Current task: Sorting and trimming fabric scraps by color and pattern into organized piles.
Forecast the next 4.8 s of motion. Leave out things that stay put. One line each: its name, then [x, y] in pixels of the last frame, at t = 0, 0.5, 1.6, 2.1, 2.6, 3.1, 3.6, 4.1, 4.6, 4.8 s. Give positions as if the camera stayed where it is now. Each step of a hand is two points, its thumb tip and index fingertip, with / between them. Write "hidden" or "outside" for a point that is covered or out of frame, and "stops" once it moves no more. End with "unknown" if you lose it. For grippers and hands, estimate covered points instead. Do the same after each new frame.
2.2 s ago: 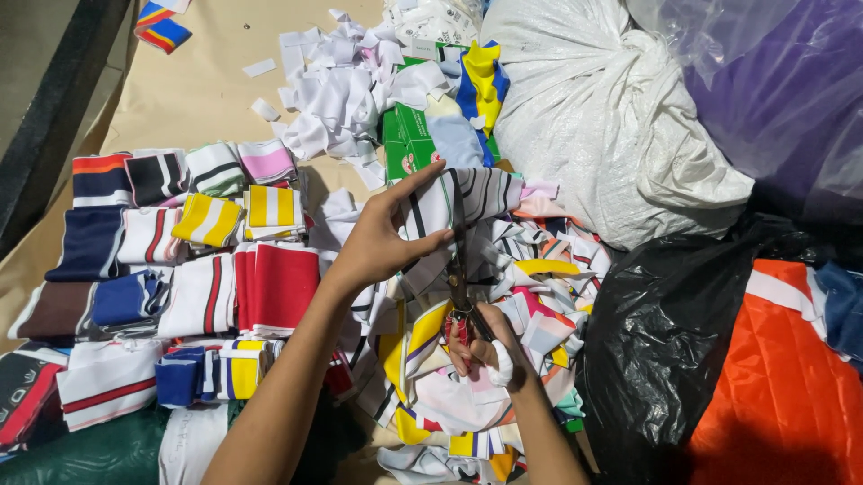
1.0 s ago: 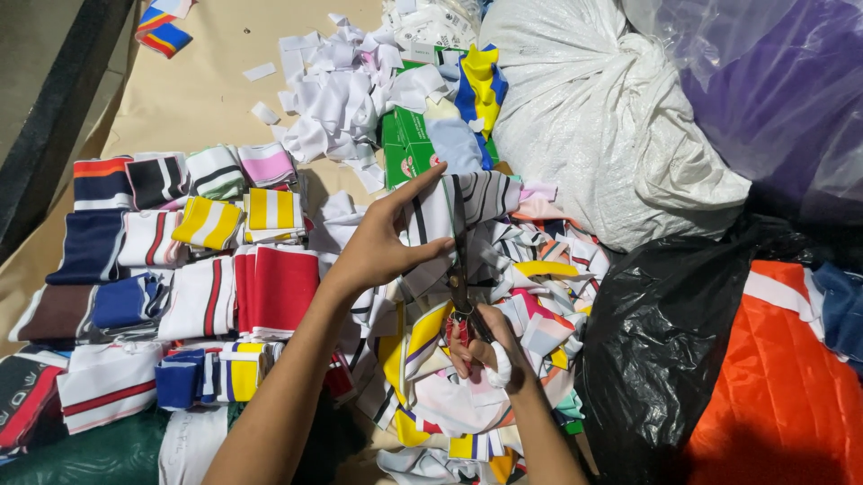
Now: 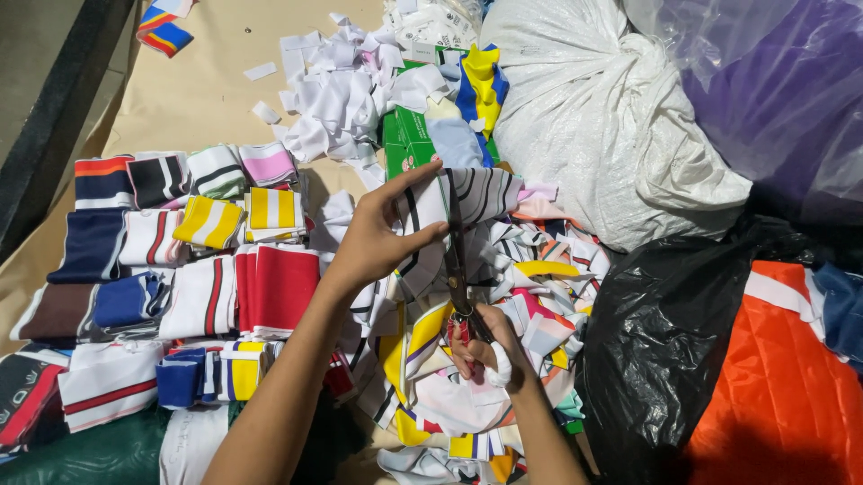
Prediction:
left hand: [448, 227]/[438, 159] [449, 241]/[442, 162] [447, 227]/[441, 159] [442, 219]/[434, 150] [450, 243]/[444, 165] [450, 245]/[443, 164] [450, 247]/[445, 165] [449, 250]/[442, 157] [449, 251]/[442, 158] [446, 240]/[441, 158]

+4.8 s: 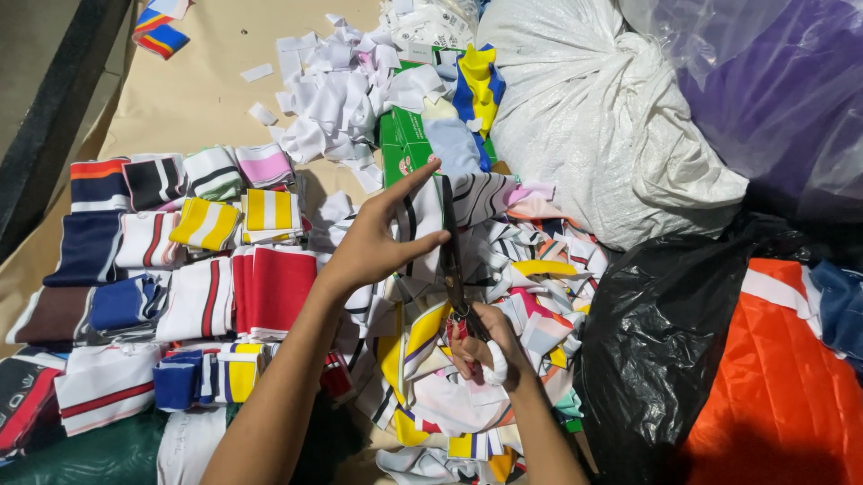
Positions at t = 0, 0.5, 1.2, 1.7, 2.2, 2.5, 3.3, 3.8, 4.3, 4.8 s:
left hand: [443, 240]/[437, 158] [441, 230]/[429, 148] [445, 243]/[436, 161] [443, 245]/[438, 161] [445, 247]/[438, 158] [445, 247]/[439, 156] [440, 227]/[429, 150] [444, 236]/[432, 147] [450, 248]/[429, 139] [449, 249]/[441, 155]
right hand: [454, 343]/[450, 343] [466, 351]/[452, 340] [466, 353]/[450, 342] [465, 355]/[453, 347] [458, 354]/[454, 350] [459, 354]/[454, 348] [459, 357]/[452, 348] [475, 354]/[454, 342] stops

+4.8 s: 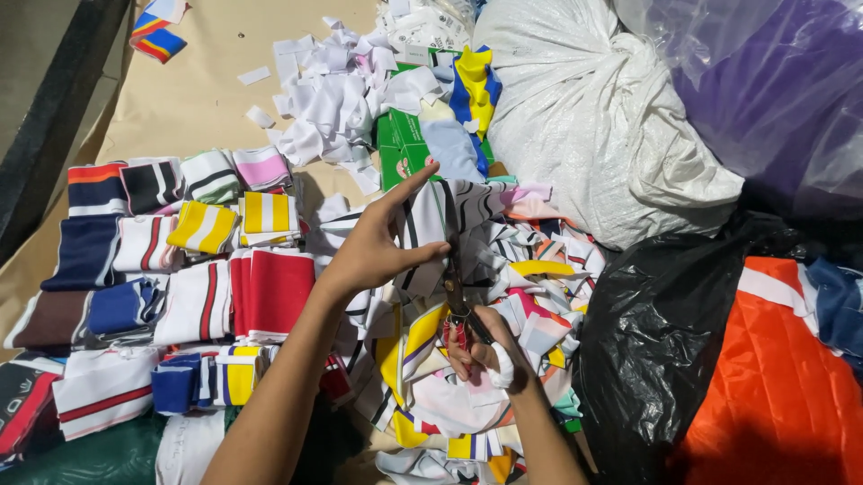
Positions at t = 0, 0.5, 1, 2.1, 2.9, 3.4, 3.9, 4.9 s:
left hand: [445, 249]/[437, 155] [444, 247]/[438, 156] [446, 249]/[439, 155] [438, 218]/[427, 155] [444, 233]/[433, 158] [448, 240]/[440, 160] [446, 245]/[438, 161] [452, 250]/[440, 158]

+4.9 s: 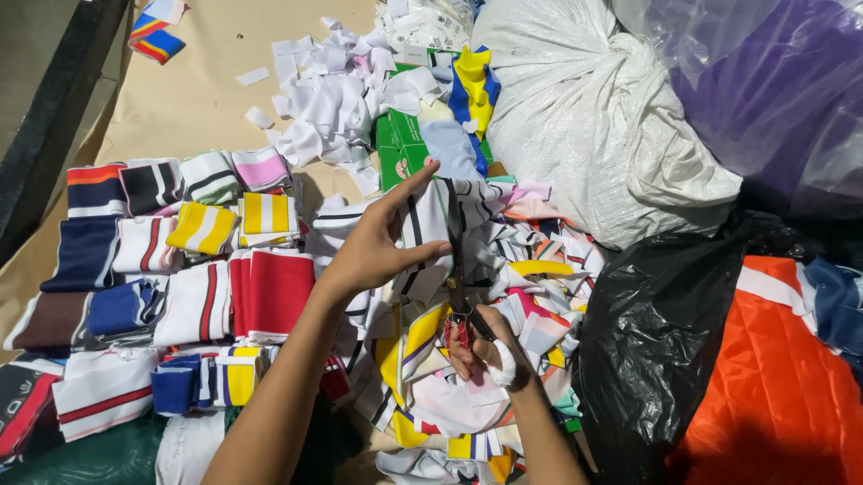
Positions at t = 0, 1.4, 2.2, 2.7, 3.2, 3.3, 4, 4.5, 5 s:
left hand: [449, 249]/[437, 158] [445, 232]/[436, 159] [445, 237]/[436, 156] [447, 243]/[440, 162] [447, 243]/[437, 161] [449, 242]/[439, 157] [447, 243]/[438, 157] [439, 221]/[424, 152] [444, 235]/[428, 147]
right hand: [472, 345]/[451, 340] [453, 342]/[448, 339] [465, 350]/[449, 344] [457, 358]/[451, 350] [449, 343]/[455, 348] [455, 345]/[455, 346] [450, 342]/[456, 352] [456, 351]/[451, 345] [467, 353]/[447, 346]

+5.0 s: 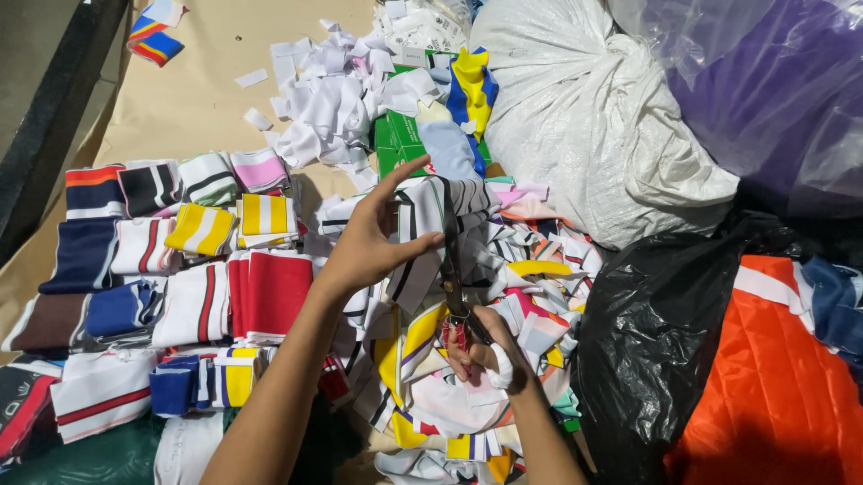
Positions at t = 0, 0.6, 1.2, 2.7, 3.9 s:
left hand: [441, 236]/[425, 148] [443, 242]/[437, 165] [444, 243]/[435, 165] [448, 248]/[435, 162] [447, 247]/[437, 156]
right hand: [465, 354]/[446, 347] [468, 351]/[443, 340] [458, 350]/[447, 351] [453, 349]/[452, 352] [450, 343]/[451, 345]

